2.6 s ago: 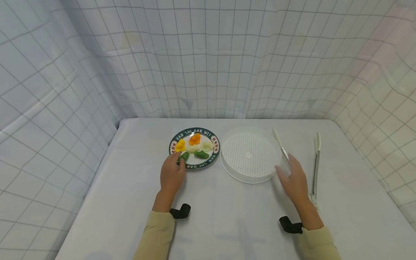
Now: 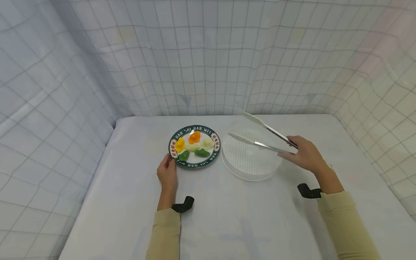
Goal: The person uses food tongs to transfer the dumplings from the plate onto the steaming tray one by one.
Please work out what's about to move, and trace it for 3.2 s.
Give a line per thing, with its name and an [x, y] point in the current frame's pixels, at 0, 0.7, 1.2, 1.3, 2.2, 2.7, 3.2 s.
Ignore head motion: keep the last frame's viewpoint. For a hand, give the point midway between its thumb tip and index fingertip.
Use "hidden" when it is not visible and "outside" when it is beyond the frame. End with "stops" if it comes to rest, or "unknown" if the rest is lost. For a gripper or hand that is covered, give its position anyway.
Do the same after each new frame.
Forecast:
metal tongs with white tips: [283, 145] [257, 137] [247, 131] [245, 132] [253, 131] [280, 129] [287, 134]
pale white dumpling: [207, 144] [207, 144] [207, 144] [207, 143] [209, 136] [230, 134] [241, 148]
right hand: [277, 147] [249, 140] [239, 138] [239, 138] [248, 138] [275, 136] [283, 139]

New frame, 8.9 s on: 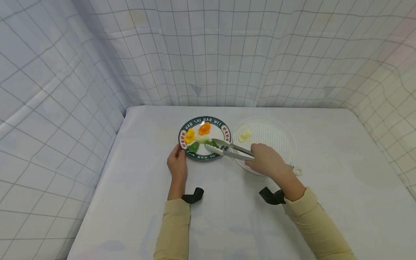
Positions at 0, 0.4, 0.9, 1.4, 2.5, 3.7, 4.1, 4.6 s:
metal tongs with white tips: [250, 156] [251, 157] [273, 151] [294, 162] [292, 165] [303, 156] [314, 140] [304, 117]
green dumpling: [212, 144] [212, 142] [233, 122] [259, 130] [260, 137] [259, 137] [262, 144] [262, 143]
right hand: [243, 160] [243, 161] [267, 157] [287, 168] [284, 171] [295, 161] [305, 144] [296, 122]

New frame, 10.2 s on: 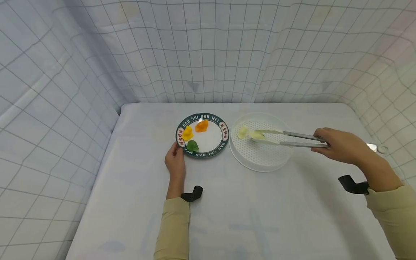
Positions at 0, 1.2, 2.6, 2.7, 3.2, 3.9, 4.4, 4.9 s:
metal tongs with white tips: [313, 142] [325, 134] [318, 120] [318, 120] [323, 122] [317, 132] [287, 122] [258, 114]
pale white dumpling: [256, 135] [269, 144] stops
right hand: [307, 147] [317, 139] [312, 126] [311, 125] [316, 128] [309, 137] [280, 126] [251, 118]

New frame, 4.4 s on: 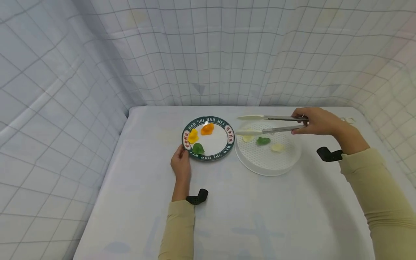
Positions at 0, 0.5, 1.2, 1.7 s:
metal tongs with white tips: [292, 123] [263, 116] [247, 112] [244, 110]
right hand: [286, 128] [256, 120] [240, 116] [239, 113]

